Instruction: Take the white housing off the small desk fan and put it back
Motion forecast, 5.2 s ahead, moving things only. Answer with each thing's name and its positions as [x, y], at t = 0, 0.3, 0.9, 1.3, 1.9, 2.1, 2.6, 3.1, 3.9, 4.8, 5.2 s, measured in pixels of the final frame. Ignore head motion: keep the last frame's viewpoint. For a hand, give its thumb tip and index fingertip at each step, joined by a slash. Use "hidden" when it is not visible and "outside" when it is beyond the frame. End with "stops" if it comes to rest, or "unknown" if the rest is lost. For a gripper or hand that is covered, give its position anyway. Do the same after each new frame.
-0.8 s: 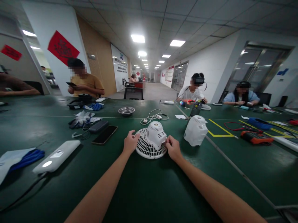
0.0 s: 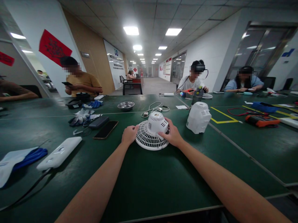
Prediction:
white round fan grille with motor: [152, 136] [152, 136] [152, 136] [152, 136] [152, 135] [152, 135] [153, 125] [151, 129] [146, 127] stops
white vented motor housing: [158, 124] [158, 124] [158, 123] [158, 124] [158, 124] [158, 123] [163, 124] [169, 120] [177, 124] hidden hidden
stack of white housings: [199, 118] [199, 118] [199, 118] [199, 118] [199, 118] [199, 118] [199, 118] [199, 118] [198, 117] [187, 113] [196, 114]
left hand: [138, 125]/[139, 131] [138, 125]/[138, 131] [138, 125]/[138, 132] [138, 125]/[138, 131] [138, 125]/[138, 131] [138, 126]/[139, 131] [138, 120]/[140, 120] [143, 125]/[141, 125] [138, 125]/[137, 125] stops
right hand: [160, 132]/[164, 118] [160, 133]/[164, 119] [160, 133]/[164, 119] [160, 135]/[164, 119] [160, 137]/[164, 118] [160, 137]/[164, 119] [168, 125]/[163, 127] [169, 124]/[172, 116] [194, 119]/[208, 111] [184, 117]/[196, 111] [194, 117]/[206, 110]

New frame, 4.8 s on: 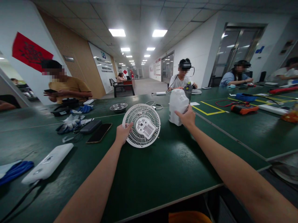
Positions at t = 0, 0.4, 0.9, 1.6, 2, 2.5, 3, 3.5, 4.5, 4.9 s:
white round fan grille with motor: [142, 126] [142, 126] [142, 125] [141, 125] [141, 125] [140, 125] [142, 132] [143, 137] stops
white vented motor housing: hidden hidden [191, 97] [162, 119] [160, 121] [157, 118] [157, 118] [157, 118] [152, 115] [142, 126]
stack of white housings: [179, 107] [188, 107] [187, 111] stops
right hand: [176, 112]/[187, 105] [186, 110]/[196, 103] [189, 107]/[201, 99] [163, 127]/[169, 120] [163, 119]/[163, 118] [154, 126]/[151, 129] [156, 130]/[160, 123] [156, 133]/[157, 125] [164, 118]/[163, 115] [156, 133]/[154, 117]

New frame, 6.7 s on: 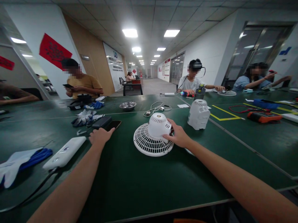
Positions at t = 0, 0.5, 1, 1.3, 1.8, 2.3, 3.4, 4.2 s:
white round fan grille with motor: [153, 139] [153, 139] [153, 139] [153, 139] [153, 139] [153, 139] [153, 148] [152, 149]
black smartphone: [113, 126] [122, 129] [123, 121] [123, 122] [122, 123] [121, 129] stops
left hand: [115, 127]/[102, 129] [125, 130]/[119, 131] [125, 125]/[124, 120] [126, 129]/[125, 121] [123, 122]/[125, 123] unknown
right hand: [164, 135]/[165, 118] [163, 135]/[164, 119] [164, 135]/[164, 118] [164, 135]/[164, 118] [164, 135]/[165, 119] [164, 135]/[165, 118] [165, 139]/[162, 122] [163, 141]/[161, 123]

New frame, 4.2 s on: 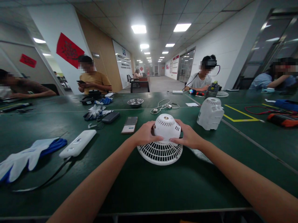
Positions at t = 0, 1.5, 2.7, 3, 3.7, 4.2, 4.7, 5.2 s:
white round fan grille with motor: [160, 147] [165, 140] stops
right hand: [171, 139]/[170, 120] [176, 136]/[175, 117] stops

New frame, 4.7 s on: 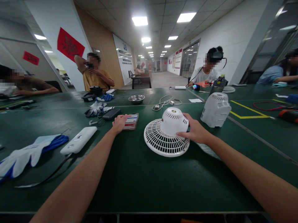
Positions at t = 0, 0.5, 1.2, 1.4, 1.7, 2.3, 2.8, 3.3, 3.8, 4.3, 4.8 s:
black smartphone: [131, 121] [131, 121] [131, 121] [131, 121] [131, 121] [132, 122] [131, 121] [130, 123] [130, 123] [117, 123] [117, 123]
left hand: [127, 115]/[130, 116] [128, 115]/[133, 120] [128, 115]/[133, 120] [125, 114]/[131, 117] [122, 114]/[124, 116] [131, 116]/[123, 113] [136, 126]/[127, 115] [135, 127]/[126, 115] [135, 125]/[126, 114] [141, 116]/[135, 110] [168, 134]/[166, 119]

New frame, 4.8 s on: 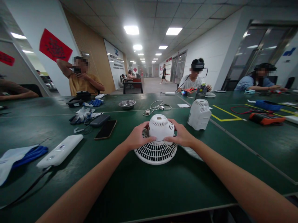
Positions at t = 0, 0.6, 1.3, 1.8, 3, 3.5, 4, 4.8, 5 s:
white round fan grille with motor: [156, 146] [149, 155] [152, 143] [154, 143] [153, 135] [151, 127] [150, 133] [145, 130] [145, 130]
white vented motor housing: [161, 128] [158, 135] [155, 131] [155, 131] [159, 123] [163, 127] [171, 125] [181, 122] [181, 122]
left hand: [155, 139]/[154, 124] [151, 147]/[154, 129] [148, 139]/[149, 119] [152, 146]/[152, 120] [138, 125]/[138, 122] [136, 121]/[137, 121] [141, 124]/[139, 125] [137, 126]/[135, 127] [137, 126]/[136, 128]
right hand: [165, 139]/[164, 121] [162, 146]/[160, 131] [157, 141]/[159, 118] [163, 145]/[158, 121] [165, 138]/[167, 116] [168, 125]/[161, 127] unknown

